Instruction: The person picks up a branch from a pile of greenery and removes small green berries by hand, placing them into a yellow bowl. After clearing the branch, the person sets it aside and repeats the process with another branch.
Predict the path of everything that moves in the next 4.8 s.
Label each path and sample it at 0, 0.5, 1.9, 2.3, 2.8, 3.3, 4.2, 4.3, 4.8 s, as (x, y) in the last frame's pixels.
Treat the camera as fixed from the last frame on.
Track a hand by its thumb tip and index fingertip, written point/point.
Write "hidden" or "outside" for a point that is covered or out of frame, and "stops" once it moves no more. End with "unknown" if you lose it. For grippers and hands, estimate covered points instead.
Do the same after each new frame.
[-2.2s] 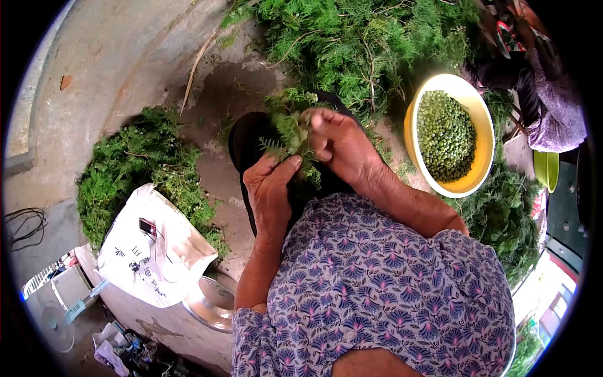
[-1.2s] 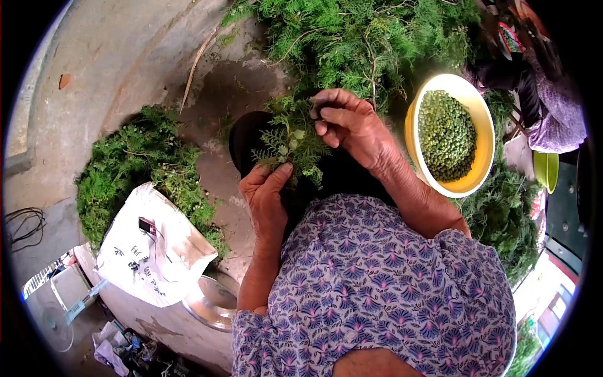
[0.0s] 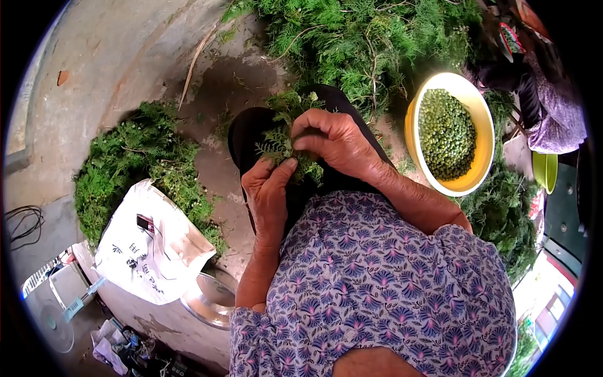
small green cypress branch: (289, 139) (287, 143) (283, 138) (285, 142) (267, 142) (248, 144) (232, 159) stops
left hand: (292, 161)/(292, 161) (290, 163)/(292, 162) (268, 154)/(270, 151) (258, 153)/(258, 148) (245, 162)/(252, 158) (244, 162)/(244, 150) (245, 176)/(224, 150) (245, 175)/(228, 150) (242, 166)/(230, 147)
right hand: (297, 147)/(294, 134) (294, 146)/(288, 140) (457, 112)/(454, 106) (462, 125)/(459, 121) (287, 178)/(281, 178) (267, 184)/(262, 178) (263, 153)/(259, 141) (257, 167)/(253, 154) (260, 168)/(260, 154)

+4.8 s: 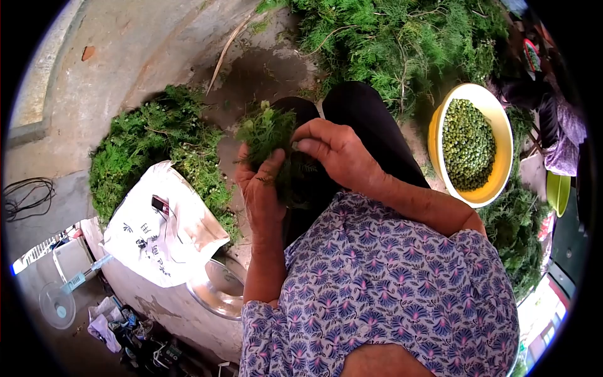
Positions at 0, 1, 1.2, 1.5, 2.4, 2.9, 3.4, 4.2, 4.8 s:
small green cypress branch: (270, 139) (293, 147) (301, 151) (307, 154) (301, 160) (310, 166) (321, 168) (206, 166) (226, 144)
left hand: (280, 151)/(268, 131) (292, 161)/(282, 139) (296, 157)/(294, 144) (297, 155)/(296, 150) (294, 157)/(294, 150) (303, 163)/(305, 156) (317, 169)/(318, 160) (180, 167)/(192, 151) (200, 138)/(213, 117)
right hand: (298, 155)/(298, 141) (318, 105)/(309, 101) (302, 118)/(300, 118) (334, 86)/(332, 86) (317, 139)/(309, 130) (316, 150)/(308, 143) (326, 138)/(310, 126) (486, 136)/(492, 129) (324, 160)/(312, 141)

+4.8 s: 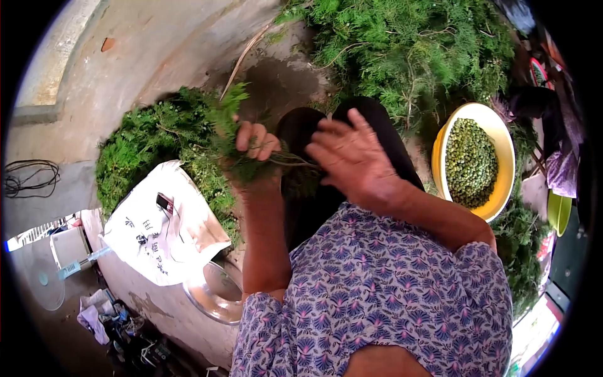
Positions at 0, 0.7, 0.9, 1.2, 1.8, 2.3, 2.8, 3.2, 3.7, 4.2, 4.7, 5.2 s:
small green cypress branch: (243, 143) (474, 200) (479, 277) hidden hidden hidden hidden hidden hidden hidden hidden hidden
large forked cypress branch: hidden hidden hidden (399, 76) (399, 76) (399, 42) (409, 31) (409, 23) (357, 39) (331, 76) (340, 90) (343, 91)
left hand: (219, 136)/(233, 117) (255, 85)/(261, 75) (268, 57)/(276, 50) (286, 47)/(291, 45) (301, 27)/(307, 25) (316, 17)/(319, 16) (331, 22)/(334, 21) (370, 51)/(374, 46) (355, 53)/(352, 54) (333, 117)/(330, 112) (348, 132)/(348, 133) (350, 133)/(349, 133)
right hand: (333, 166)/(323, 147) (481, 220)/(479, 225) (491, 283)/(487, 286) (462, 181)/(461, 178) (429, 87)/(433, 92) (442, 47)/(442, 54) (448, 56)/(445, 61) (451, 63)/(444, 63) (365, 124)/(372, 112) (419, 117)/(416, 107) (374, 123)/(374, 113) (377, 113)/(373, 109)

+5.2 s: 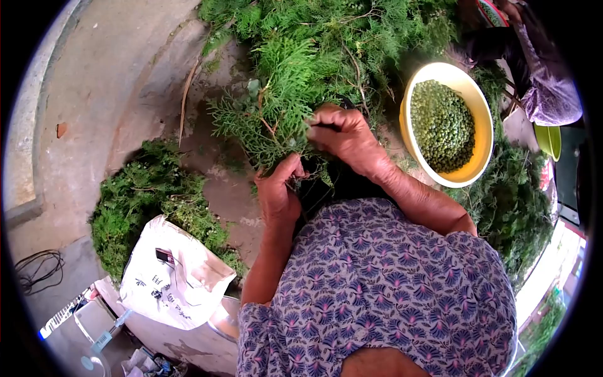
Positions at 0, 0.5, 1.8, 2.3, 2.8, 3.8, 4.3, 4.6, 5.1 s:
left hand: (293, 157)/(292, 158) (296, 158)/(297, 160) (295, 154)/(293, 160) (295, 152)/(295, 161) (283, 150)/(284, 162) (286, 150)/(289, 159) (286, 151)/(289, 150) (287, 153)/(291, 152) (292, 157)/(293, 158)
right hand: (309, 134)/(304, 130) (321, 114)/(318, 118) (336, 124)/(331, 124) (329, 127)/(327, 134) (311, 129)/(310, 132) (355, 130)/(344, 127) (312, 145)/(310, 138) (303, 147)/(301, 135) (359, 112)/(350, 111)

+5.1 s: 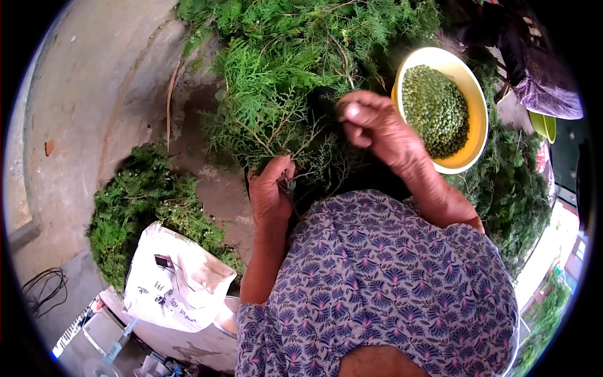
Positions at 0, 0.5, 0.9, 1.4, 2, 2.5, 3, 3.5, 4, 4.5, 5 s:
large forked cypress branch: (269, 121) (289, 118) (297, 118) (306, 104) (306, 104) (306, 104) (306, 104) (274, 98) (264, 95) (306, 33) (284, 72)
tiny cypress sprig: hidden hidden (334, 100) (337, 101) (339, 118) (331, 124) (345, 138) hidden hidden hidden hidden
left hand: (280, 157)/(282, 158) (288, 163)/(284, 159) (290, 166)/(266, 154) (332, 112)/(327, 98) (340, 131)/(336, 132) (335, 134)/(334, 130) (331, 145)/(334, 139) (345, 173)/(347, 164) (360, 194)/(368, 182) (336, 173)/(334, 150) (260, 107)/(268, 99)
right hand: (348, 106)/(339, 106) (462, 110)/(467, 101) (348, 102)/(349, 89) (352, 114)/(352, 101) (351, 119)/(345, 113) (341, 125)/(333, 117) (449, 100)/(453, 87) (292, 118)/(288, 106) (276, 83)/(275, 83) outside (359, 56)/(344, 50)

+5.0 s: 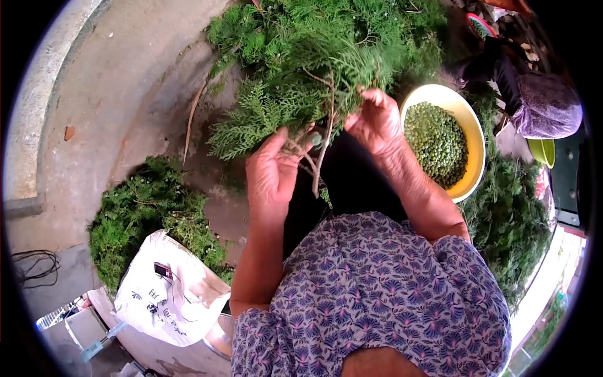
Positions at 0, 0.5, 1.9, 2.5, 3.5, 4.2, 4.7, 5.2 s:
large forked cypress branch: (306, 99) (298, 155) (305, 164) (338, 158) (326, 153) (314, 163) (317, 166) (309, 167)
left hand: (280, 129)/(287, 123) (282, 183)/(282, 179) (274, 198)/(261, 193) (328, 153)/(316, 145) (275, 151)/(263, 147) (263, 158)/(262, 153) (282, 171)/(282, 169) (263, 168)/(264, 160)
right hand: (363, 91)/(351, 86) (360, 177)/(353, 173) (313, 191)/(302, 180) (306, 232)/(283, 225) (335, 175)/(331, 166) (296, 149)/(290, 138) (288, 161)/(283, 154) (293, 152)/(289, 153)

